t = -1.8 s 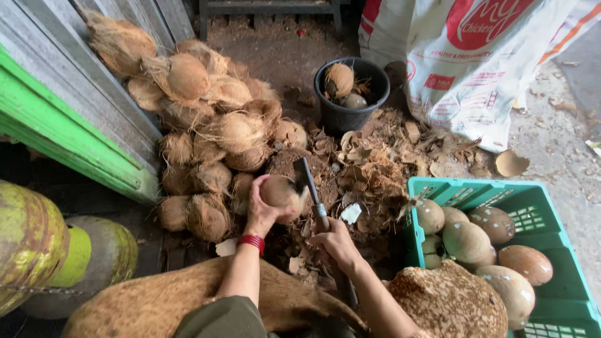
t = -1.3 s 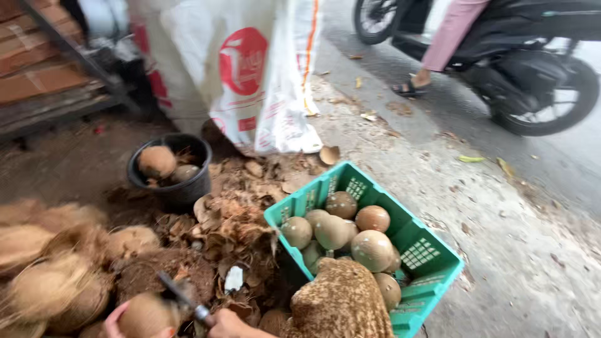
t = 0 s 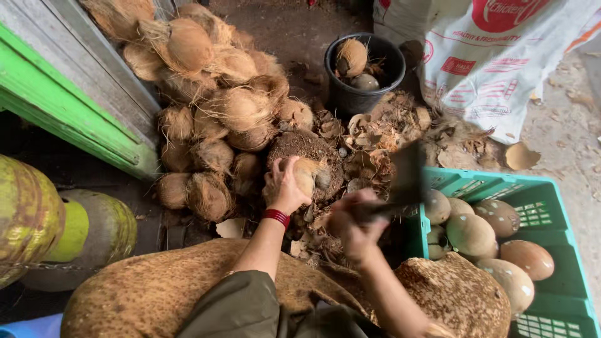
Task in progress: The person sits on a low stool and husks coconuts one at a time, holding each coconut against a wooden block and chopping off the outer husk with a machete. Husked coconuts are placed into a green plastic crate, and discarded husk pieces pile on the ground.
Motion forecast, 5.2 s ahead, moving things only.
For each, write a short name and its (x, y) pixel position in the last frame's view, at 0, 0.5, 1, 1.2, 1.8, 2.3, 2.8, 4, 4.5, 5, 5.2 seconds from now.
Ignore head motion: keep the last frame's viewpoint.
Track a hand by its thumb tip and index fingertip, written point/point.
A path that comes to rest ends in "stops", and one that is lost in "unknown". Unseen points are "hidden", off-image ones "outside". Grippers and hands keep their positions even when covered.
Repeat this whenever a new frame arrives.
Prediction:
brown coconut: (304, 177) (297, 181) (288, 175) (291, 183) (284, 173) (290, 178) (288, 183) (289, 188) (293, 184) stops
machete: (390, 192) (371, 180) (310, 190) (314, 194) (304, 191) (320, 183) (325, 191) (309, 189) (309, 201) (317, 202) (317, 198)
left hand: (308, 203)/(300, 161) (301, 208)/(292, 161) (297, 199)/(272, 154) (301, 205)/(282, 158) (300, 198)/(271, 154) (301, 197)/(282, 156) (298, 206)/(284, 162) (297, 211)/(277, 163) (302, 204)/(280, 159) stops
right hand: (337, 217)/(340, 216) (321, 219)/(326, 216) (314, 226)/(315, 220) (317, 226)/(315, 221) (311, 228)/(311, 222) (316, 226)/(321, 220) (323, 229)/(329, 230) (311, 237)/(319, 234) (310, 238)/(315, 228) stops

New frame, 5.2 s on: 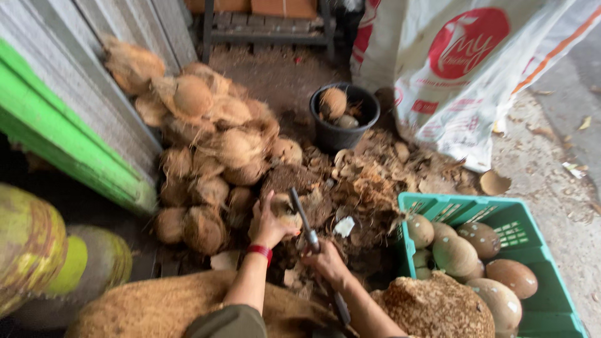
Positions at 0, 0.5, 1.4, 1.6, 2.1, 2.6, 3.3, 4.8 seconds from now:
brown coconut: (284, 212) (283, 213) (286, 213) (284, 211) (284, 212) (284, 212) (281, 212) (271, 215)
left hand: (295, 233)/(270, 191) (292, 234)/(276, 192) (290, 235)/(281, 191) (289, 232)/(279, 189) (288, 234)/(281, 192) (296, 229)/(285, 192) (290, 236)/(278, 193) (281, 234)/(262, 193)
right hand: (303, 260)/(305, 252) (307, 260)/(309, 255) (304, 248)/(308, 249) (306, 254)/(312, 250) (306, 252)/(307, 249) (307, 259)/(311, 257) (317, 257)/(316, 260) (307, 255)/(312, 254)

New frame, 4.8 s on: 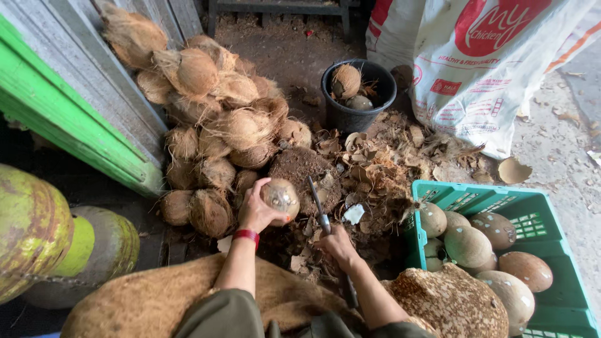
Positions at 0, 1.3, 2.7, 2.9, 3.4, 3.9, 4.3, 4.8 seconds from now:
brown coconut: (279, 200) (282, 202) (301, 198) (302, 197) (302, 198) (302, 200) stops
machete: (320, 210) (321, 216) (330, 211) (328, 210) (330, 214) (357, 191) (335, 203) (331, 208)
left hand: (289, 220)/(269, 178) (296, 218)/(277, 175) (314, 220)/(299, 176) (317, 212)/(302, 176) (314, 222)/(303, 179) (311, 227)/(303, 180) (308, 228)/(301, 183) (307, 228)/(296, 183)
right hand: (315, 242)/(320, 241) (315, 245)/(318, 243) (322, 233)/(328, 235) (318, 240)/(325, 238) (320, 249)/(325, 248) (330, 231)/(333, 232) (327, 241)/(332, 240) (321, 245)/(327, 243)

